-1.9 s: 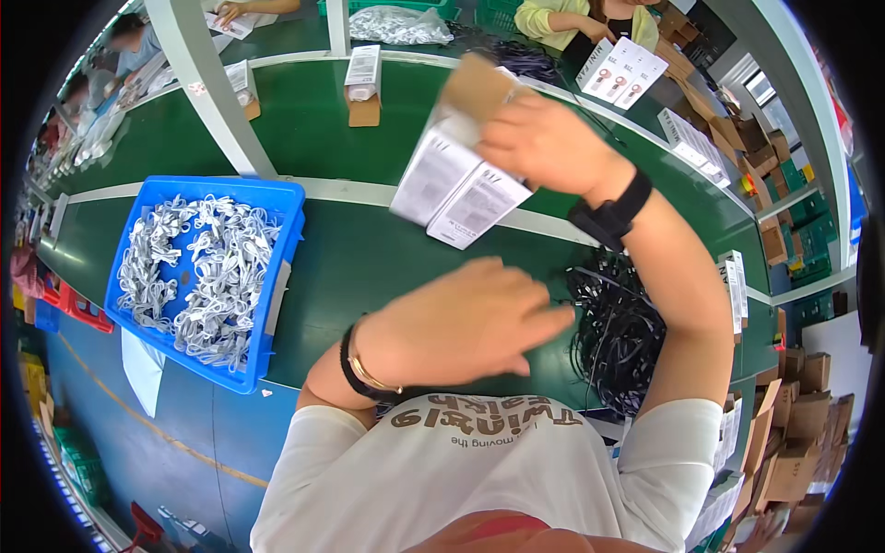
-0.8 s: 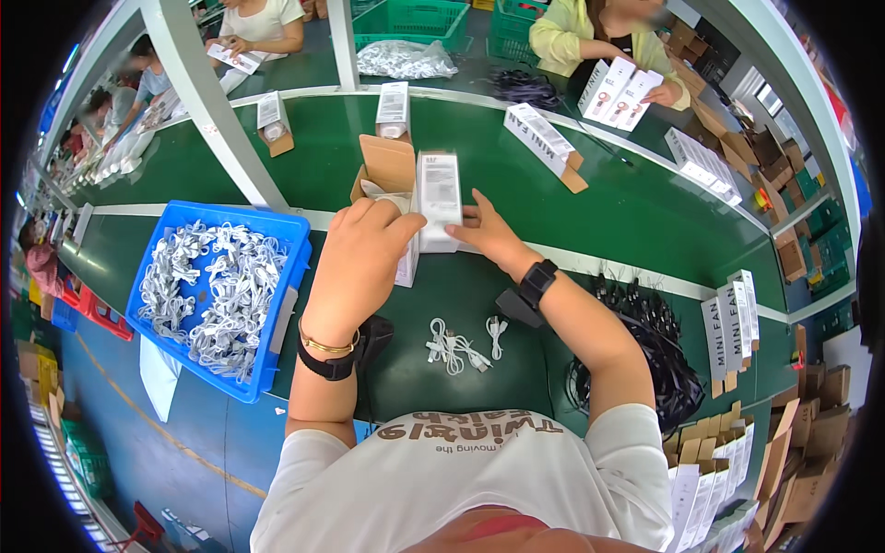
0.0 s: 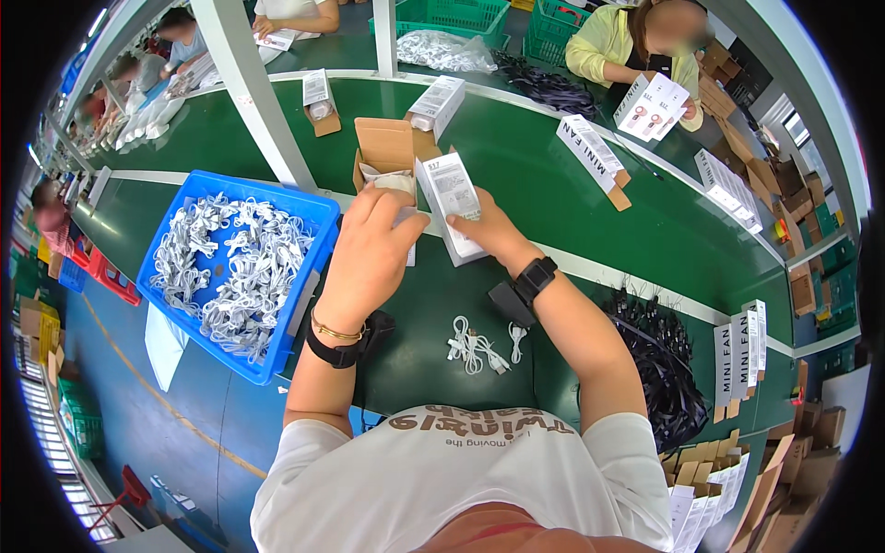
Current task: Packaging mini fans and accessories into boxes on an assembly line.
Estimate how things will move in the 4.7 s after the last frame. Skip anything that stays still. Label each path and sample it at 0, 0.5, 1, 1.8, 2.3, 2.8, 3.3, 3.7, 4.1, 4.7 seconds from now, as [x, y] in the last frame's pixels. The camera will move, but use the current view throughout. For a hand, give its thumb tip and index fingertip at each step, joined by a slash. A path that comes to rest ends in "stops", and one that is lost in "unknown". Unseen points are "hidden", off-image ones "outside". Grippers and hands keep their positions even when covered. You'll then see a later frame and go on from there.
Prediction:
white mini fan box: [389, 191] [385, 209] stops
white mini fan box: [452, 206] [451, 245] [457, 249] [486, 259] [482, 216] [431, 211] stops
white mini fan box: [743, 348] [743, 348] [743, 348] [743, 348] [743, 348] [743, 348] [743, 348] [740, 341] [737, 313] [473, 220]
white mini fan box: [756, 337] [756, 337] [756, 337] [756, 337] [756, 337] [756, 337] [756, 337] [756, 334] [751, 286] [518, 245]
left hand: [401, 238]/[421, 221] [465, 314]/[475, 272] [471, 311]/[475, 271] [474, 311]/[490, 283] [462, 300]/[463, 269] [452, 311]/[459, 289] [455, 308]/[465, 289] [482, 336]/[493, 316] [472, 344]/[482, 324] [482, 368]/[495, 347]
right hand: [448, 218]/[461, 189] [468, 255]/[471, 235] [481, 254]/[471, 252] [503, 261]/[490, 264] [479, 255]/[496, 213] [497, 265]/[510, 215] [763, 379]/[765, 374] [751, 373]/[752, 361] [785, 303]/[780, 291] [541, 226]/[530, 221]

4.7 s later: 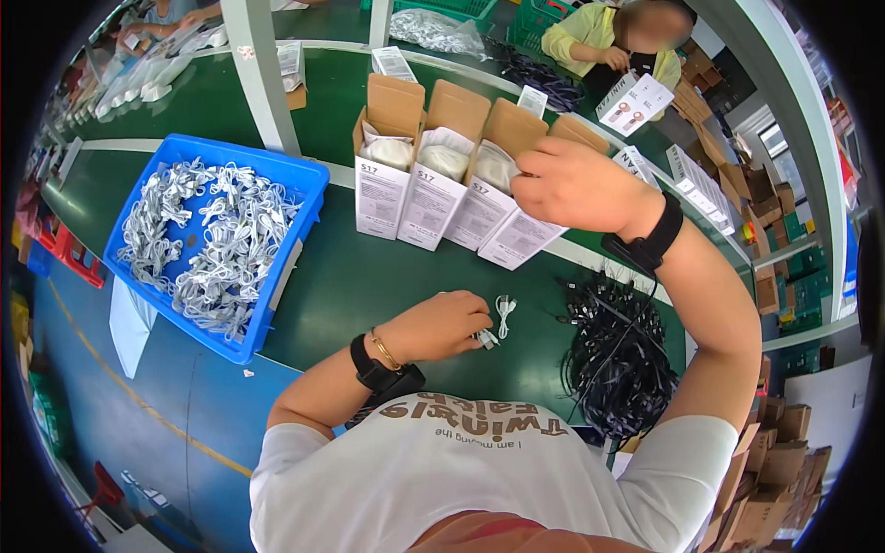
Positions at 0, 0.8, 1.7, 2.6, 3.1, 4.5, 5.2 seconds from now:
coiled white USB cable: [505, 314] [505, 305] [622, 325] hidden hidden [441, 344] [639, 423]
black lanyard: hidden hidden [621, 333] [736, 316] hidden [627, 404] [617, 437]
left hand: [474, 348]/[488, 326] [482, 330]/[499, 326] [616, 320]/[613, 316] [793, 221]/[793, 205] unknown
right hand: [549, 205]/[539, 199] [724, 403]/[731, 394] [591, 378]/[599, 367] [597, 363]/[603, 352] [620, 360]/[628, 351] [746, 439]/[764, 427] [675, 422]/[678, 386]

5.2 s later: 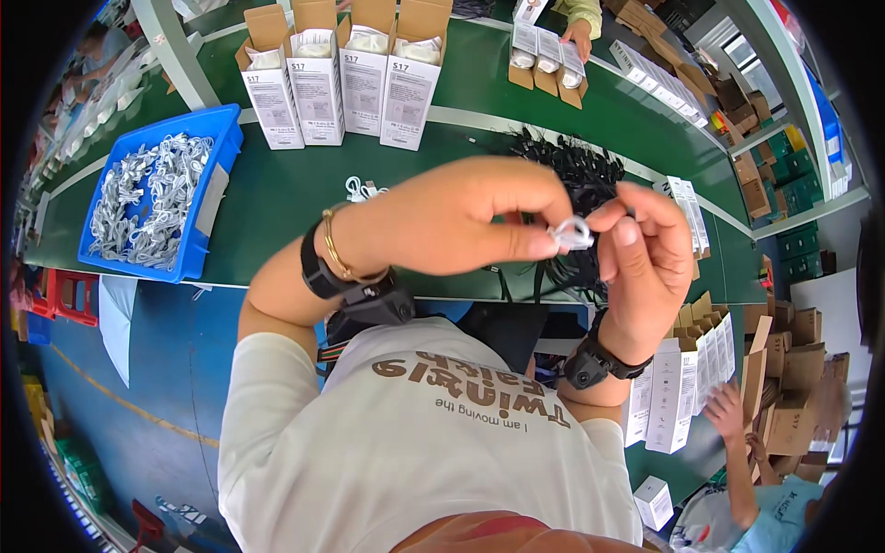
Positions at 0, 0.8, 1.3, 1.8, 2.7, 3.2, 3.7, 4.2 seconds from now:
coiled white USB cable: [571, 235] [417, 256] [404, 252] [448, 260] [474, 294] [443, 230] [439, 145] [420, 61]
black lanyard: [542, 256] [520, 255] [466, 284] [480, 246] [468, 276] [435, 241] [433, 149] [423, 62]
left hand: [550, 252]/[558, 243] [414, 248]/[424, 249] [385, 245]/[399, 246] [432, 274]/[446, 244] [453, 296]/[453, 294] [438, 253]/[433, 251] [425, 165]/[420, 155] [417, 106]/[387, 49]
right hand: [623, 221]/[610, 173] [670, 251]/[656, 248] [539, 236]/[524, 221] [492, 252]/[499, 239] [462, 276]/[466, 268] [440, 290]/[449, 282] [431, 168]/[433, 131] [439, 69]/[430, 45]

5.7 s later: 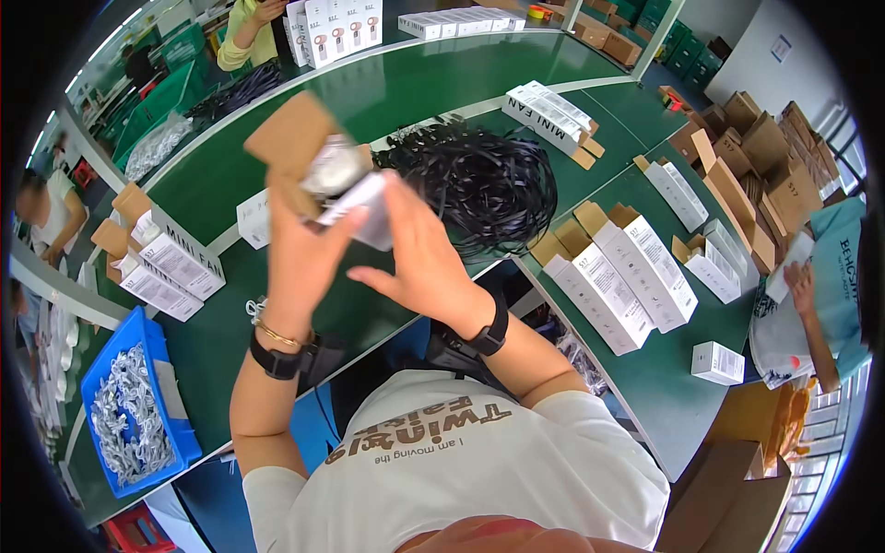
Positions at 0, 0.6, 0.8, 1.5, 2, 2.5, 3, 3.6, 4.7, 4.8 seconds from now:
white mini fan box: [257, 218] [297, 200] [293, 197] [265, 204] [249, 196] stops
white mini fan box: [339, 187] [641, 263] [643, 263] [651, 259] stops
coiled white USB cable: [291, 304] [291, 304] [291, 304] [291, 304] [291, 304] [291, 304] [307, 284] [328, 261] [306, 231] [305, 229]
black lanyard: hidden hidden hidden [473, 148] [468, 106] [363, 162] [356, 198] [337, 248] [293, 239] [291, 235]
left hand: [360, 213]/[302, 150] [326, 205]/[333, 147] [327, 198]/[332, 137] [282, 208]/[215, 157] [395, 177]/[416, 137] [314, 220]/[324, 202] [302, 272]/[303, 267] [324, 280]/[320, 271] [297, 254]/[286, 252] [287, 247]/[275, 245]
right hand: [372, 249]/[390, 180] [642, 295]/[649, 244] [630, 269]/[638, 237] [473, 146]/[467, 137] [555, 98]/[541, 41] [451, 152]/[476, 102] [374, 170]/[353, 190] [344, 242]/[330, 239] [307, 256]/[291, 234] [301, 253]/[287, 229]

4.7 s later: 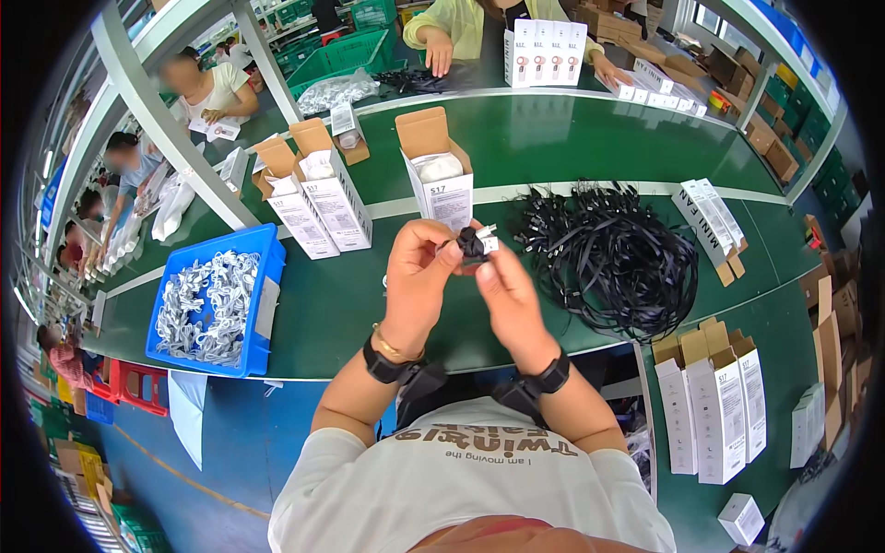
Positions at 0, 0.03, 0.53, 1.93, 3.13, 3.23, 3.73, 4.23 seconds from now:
white mini fan box: [440, 180] [440, 180] [442, 197] [581, 288] [670, 415] [670, 415] hidden hidden
coiled white USB cable: [480, 242] [479, 239] [437, 177] hidden hidden hidden hidden hidden
black lanyard: [470, 245] [470, 241] [440, 181] hidden hidden hidden hidden hidden
black lanyard: hidden hidden hidden hidden [648, 241] [651, 223] [545, 189] [486, 219]
left hand: [468, 260]/[457, 253] [461, 249]/[451, 242] [448, 201]/[410, 150] [535, 298]/[524, 234] [429, 338]/[450, 300] [412, 331]/[434, 283] [565, 223]/[575, 158] [402, 240]/[427, 230]
right hand: [477, 266]/[469, 240] [473, 261]/[467, 233] [450, 172]/[441, 162] [543, 309]/[622, 259] [653, 235]/[657, 225] [654, 210]/[657, 206] [526, 172]/[512, 142] [641, 200]/[633, 167]

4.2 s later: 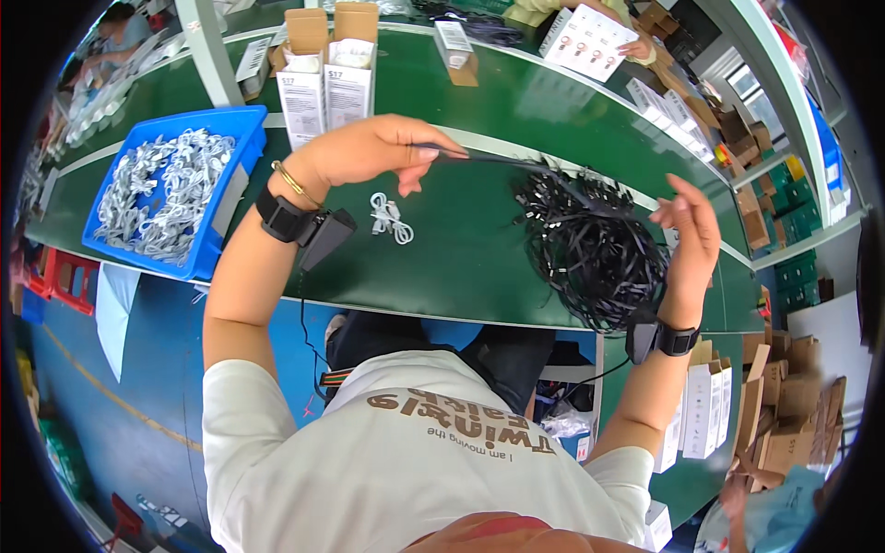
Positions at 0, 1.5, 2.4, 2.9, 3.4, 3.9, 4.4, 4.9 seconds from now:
white mini fan box: [350, 83] [350, 83] [350, 83] [363, 88] [396, 114] [461, 160] [427, 147] [628, 249]
coiled white USB cable: [397, 227] [503, 228] [461, 220] [347, 30] [367, 121] [456, 140] hidden hidden
black lanyard: [532, 166] [493, 218] [444, 210] [354, 44] [378, 129] [462, 151] hidden hidden
left hand: [441, 155]/[467, 155] [497, 232]/[495, 224] [437, 226]/[433, 210] [359, 110]/[340, 66] [400, 131]/[349, 71] [462, 178]/[434, 101] [432, 171]/[404, 100] [410, 275]/[454, 236]
right hand: [672, 206]/[671, 177] [494, 230]/[494, 215] [443, 195]/[438, 166] [352, 46]/[349, 26] [393, 132]/[384, 114] [475, 148]/[474, 145] [463, 183]/[452, 134] [619, 309]/[685, 271]

